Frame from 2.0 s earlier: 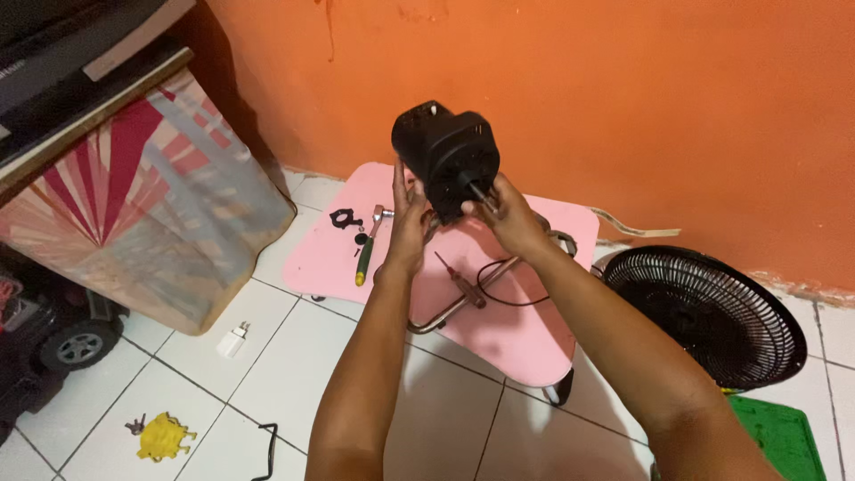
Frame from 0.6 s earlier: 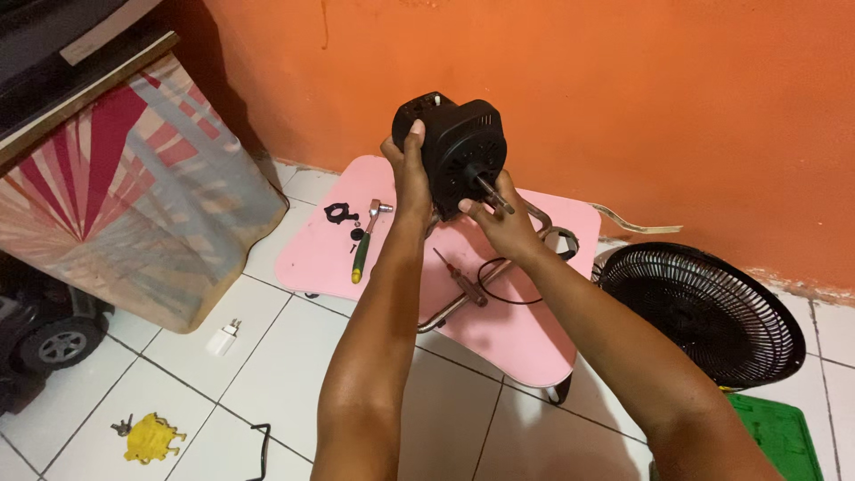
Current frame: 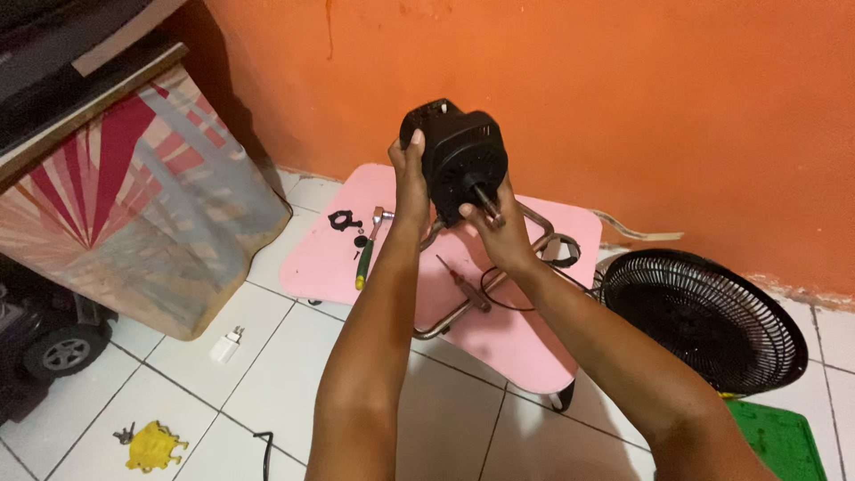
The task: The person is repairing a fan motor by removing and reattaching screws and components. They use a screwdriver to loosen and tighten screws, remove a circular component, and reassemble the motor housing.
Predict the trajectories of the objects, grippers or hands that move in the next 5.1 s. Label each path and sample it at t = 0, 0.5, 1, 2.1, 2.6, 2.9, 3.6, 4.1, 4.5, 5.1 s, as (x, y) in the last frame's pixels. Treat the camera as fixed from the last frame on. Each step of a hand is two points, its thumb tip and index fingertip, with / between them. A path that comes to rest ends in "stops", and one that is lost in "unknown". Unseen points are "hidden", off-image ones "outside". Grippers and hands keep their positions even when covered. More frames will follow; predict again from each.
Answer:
left hand: (417, 136)/(412, 131) (419, 129)/(412, 119) (424, 133)/(418, 125) (411, 138)/(412, 128) (418, 143)/(411, 134) (424, 140)/(410, 133) (434, 184)/(434, 157) (427, 171)/(428, 143) (403, 151)/(396, 130) (395, 149)/(407, 117)
right hand: (462, 205)/(485, 161) (442, 220)/(514, 154) (431, 226)/(513, 155) (435, 224)/(510, 156) (438, 213)/(516, 149) (437, 216)/(514, 148) (510, 176)/(498, 164) (500, 176)/(497, 165) (500, 181)/(490, 171) (492, 199)/(487, 174)

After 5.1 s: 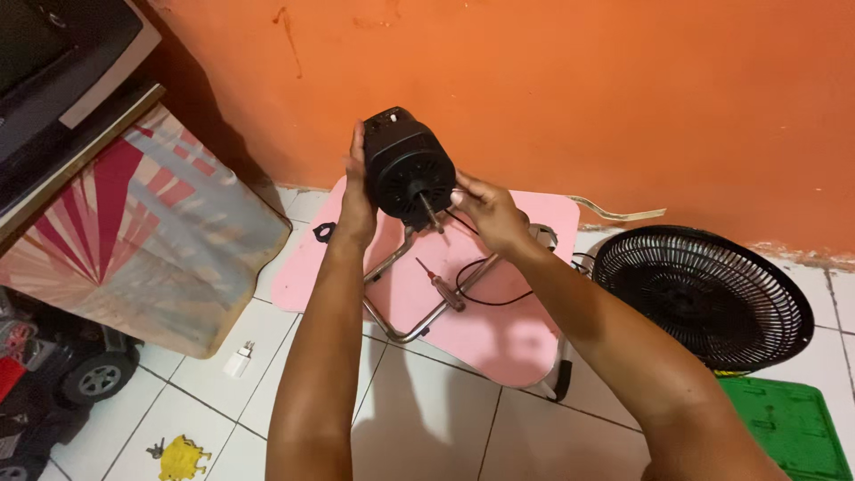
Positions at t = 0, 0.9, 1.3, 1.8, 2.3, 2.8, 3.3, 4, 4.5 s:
left hand: (339, 162)/(361, 126) (370, 169)/(357, 132) (372, 166)/(356, 134) (364, 171)/(356, 135) (405, 220)/(351, 136) (408, 216)/(356, 137) (411, 218)/(353, 140) (424, 227)/(348, 140) (421, 223)/(344, 145)
right hand: (455, 194)/(448, 170) (439, 212)/(432, 203) (437, 212)/(437, 201) (424, 221)/(433, 194) (425, 223)/(436, 189) (423, 221)/(435, 187) (427, 218)/(438, 188) (425, 212)/(435, 190) (438, 213)/(429, 195)

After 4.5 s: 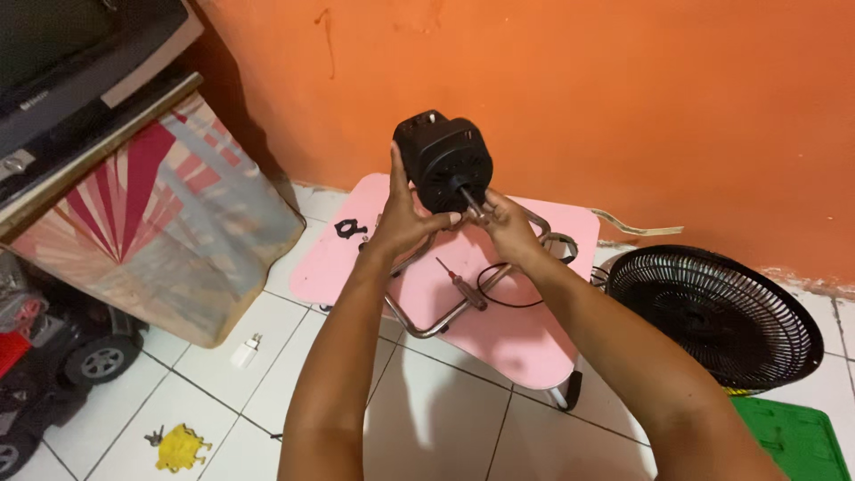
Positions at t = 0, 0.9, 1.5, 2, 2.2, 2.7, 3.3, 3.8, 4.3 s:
left hand: (457, 220)/(389, 139) (478, 215)/(391, 154) (472, 210)/(444, 172) (474, 211)/(407, 159) (469, 215)/(408, 159) (470, 209)/(417, 161) (365, 132)/(378, 125) (438, 132)/(425, 122) (405, 111)/(401, 106)

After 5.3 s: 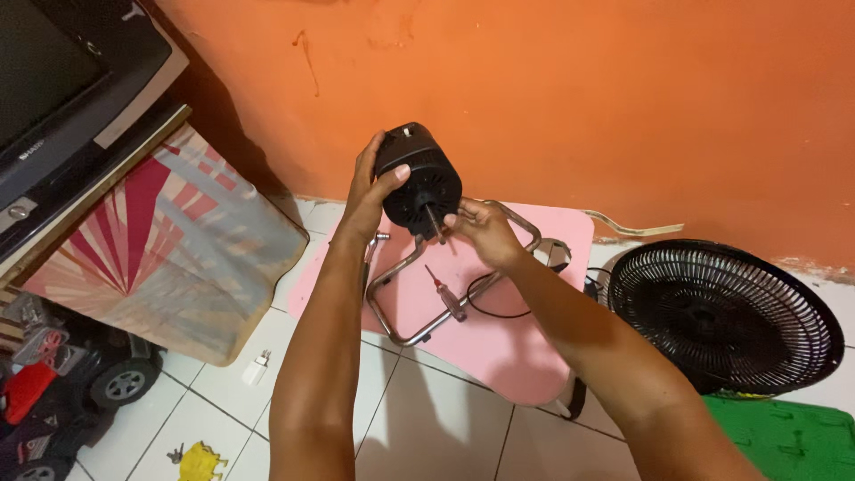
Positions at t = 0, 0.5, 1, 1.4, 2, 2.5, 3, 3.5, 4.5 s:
black fan motor on metal stand: (418, 178) (416, 176) (415, 176) (409, 180) (418, 180) (420, 174) (429, 165) (427, 167) (446, 174)
screwdriver with clear reddish handle: (446, 295) (446, 295) (446, 295) (446, 295) (446, 295) (446, 295) (446, 295) (446, 295) (543, 226)
left hand: (404, 172)/(382, 133) (403, 170)/(382, 134) (401, 168)/(381, 133) (402, 167)/(367, 139) (395, 162)/(376, 125) (408, 152)/(383, 125) (438, 241)/(421, 215) (445, 222)/(434, 211) (472, 236)/(435, 220)
right hand: (448, 218)/(437, 212) (453, 225)/(441, 213) (452, 224)/(451, 226) (457, 234)/(453, 213) (433, 225)/(477, 163) (420, 223)/(482, 169) (483, 259)/(490, 249) (529, 263)/(544, 240) (560, 242)/(569, 233)

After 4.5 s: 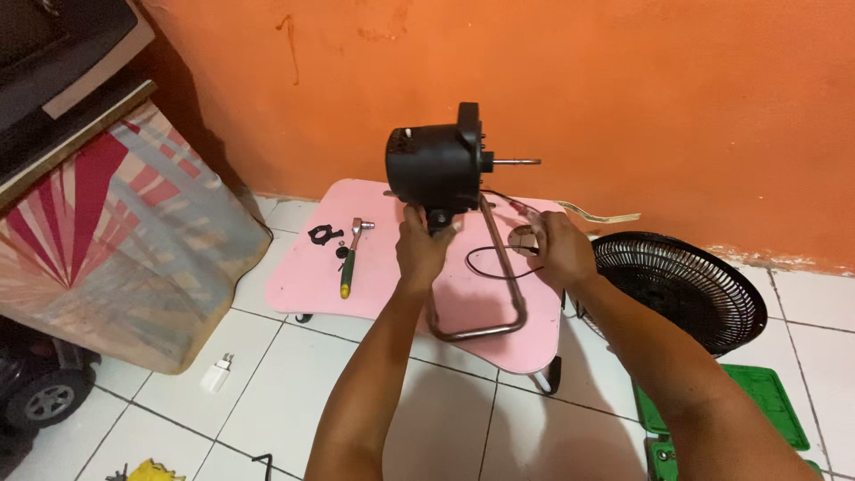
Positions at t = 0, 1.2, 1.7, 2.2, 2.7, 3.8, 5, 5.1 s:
black fan motor on metal stand: (437, 163) (459, 161) (440, 148) (464, 142) (454, 145) (446, 146) stops
screwdriver with clear reddish handle: (526, 212) (517, 166) (497, 150) (515, 154) (493, 152) (362, 110) (317, 98) (324, 116)
left hand: (457, 225)/(419, 210) (475, 224)/(455, 214) (460, 213)/(439, 204) (478, 202)/(425, 182) (475, 183)/(406, 159) (341, 239)/(341, 235) (342, 263)/(340, 261) (340, 266)/(337, 269)
right hand: (535, 231)/(543, 223) (506, 159)/(511, 159) (490, 148)/(491, 144) (515, 151)/(520, 141) (495, 146)/(499, 140) (405, 113)/(409, 98) (391, 149)/(397, 136) (392, 155)/(393, 138)

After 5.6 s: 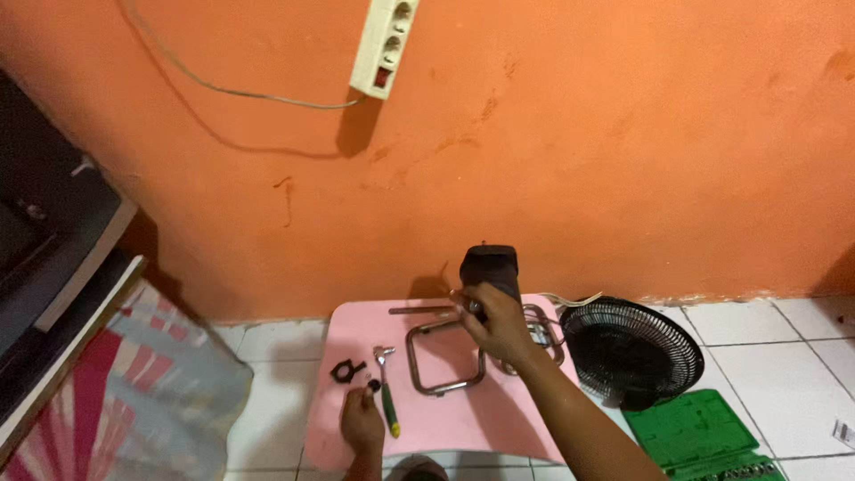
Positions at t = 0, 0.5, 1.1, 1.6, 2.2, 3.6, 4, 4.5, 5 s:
screwdriver with clear reddish handle: (466, 302) (471, 316) (515, 404) (519, 421) (503, 422) (493, 401) stops
left hand: (370, 355)/(371, 353) (429, 321)/(430, 316) (475, 337)/(478, 336) (490, 345)/(495, 344) (488, 339)/(493, 347) (485, 334)/(500, 333) stops
right hand: (462, 301)/(463, 283) (474, 330)/(483, 319) (524, 423)/(534, 412) (529, 440)/(539, 430) (499, 441)/(513, 438) (488, 418)/(500, 406) stops

